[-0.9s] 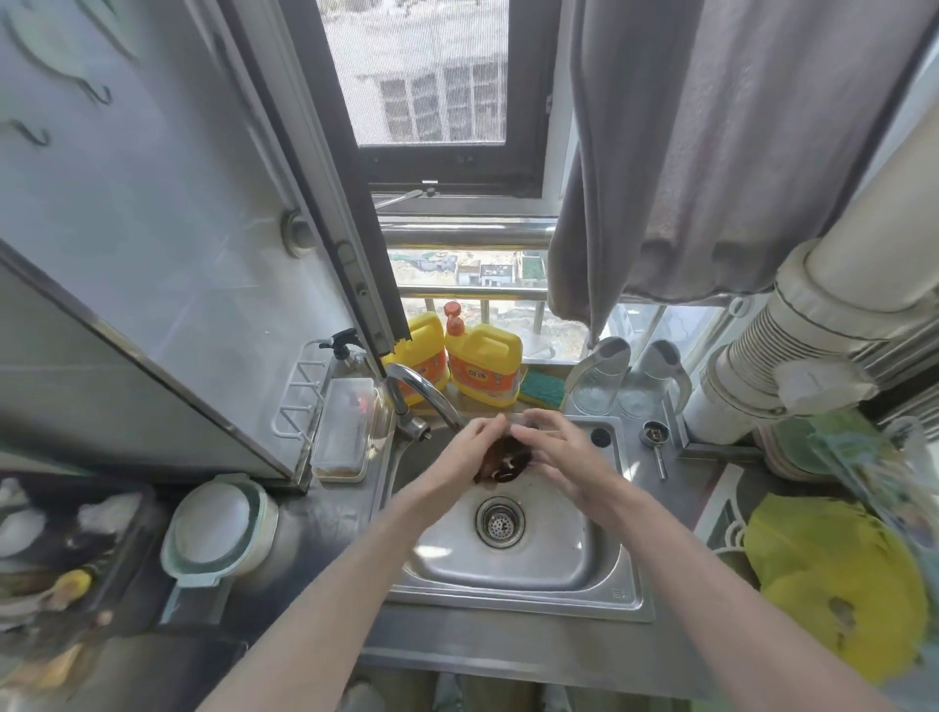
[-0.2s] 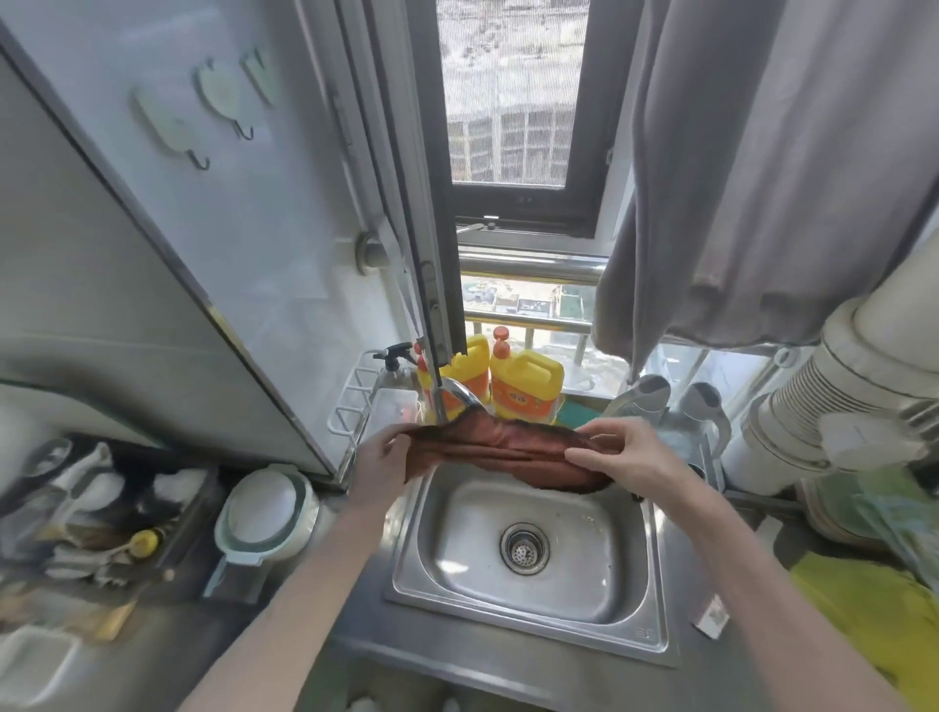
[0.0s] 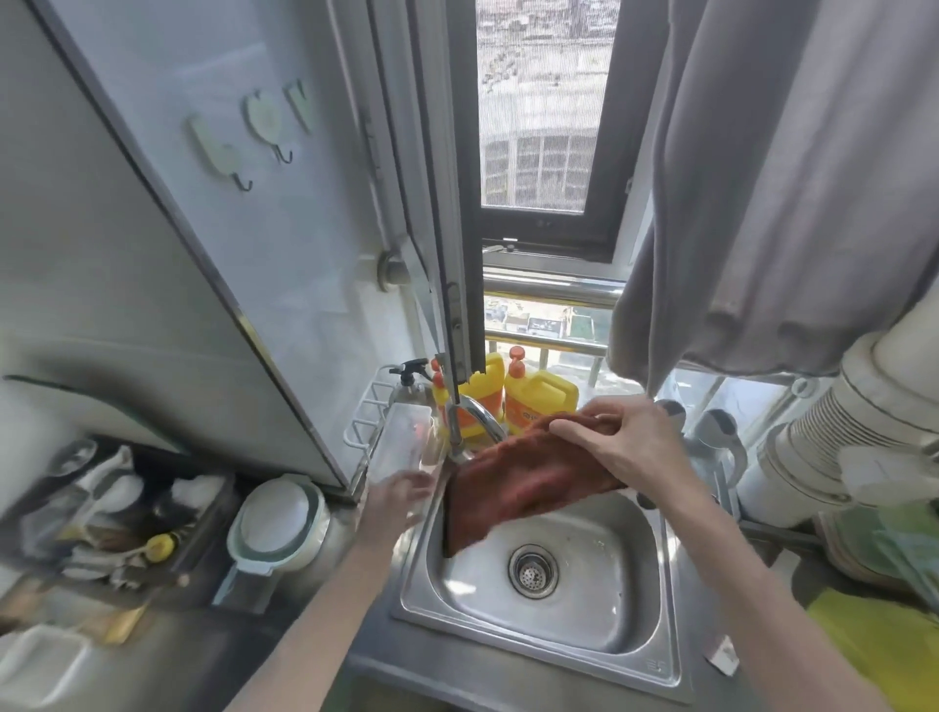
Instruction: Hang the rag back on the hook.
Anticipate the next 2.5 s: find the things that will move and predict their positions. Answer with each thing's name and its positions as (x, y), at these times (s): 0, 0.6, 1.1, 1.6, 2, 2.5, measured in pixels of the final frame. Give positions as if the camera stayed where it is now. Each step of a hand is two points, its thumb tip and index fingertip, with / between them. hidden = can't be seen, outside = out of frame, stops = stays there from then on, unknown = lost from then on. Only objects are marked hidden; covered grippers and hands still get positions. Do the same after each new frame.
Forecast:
reddish-brown rag with black loop: (521, 477) (410, 452) (361, 429) (317, 386) (285, 316) (348, 314)
left hand: (417, 478)/(441, 475) (421, 408)/(447, 404) (346, 348)/(346, 343) (296, 264)/(307, 273) (246, 188)/(254, 199) (251, 187)/(267, 192)
right hand: (554, 418)/(567, 423) (450, 382)/(445, 380) (340, 320)/(328, 324) (302, 267)/(294, 273) (263, 194)/(256, 202) (260, 178)/(252, 189)

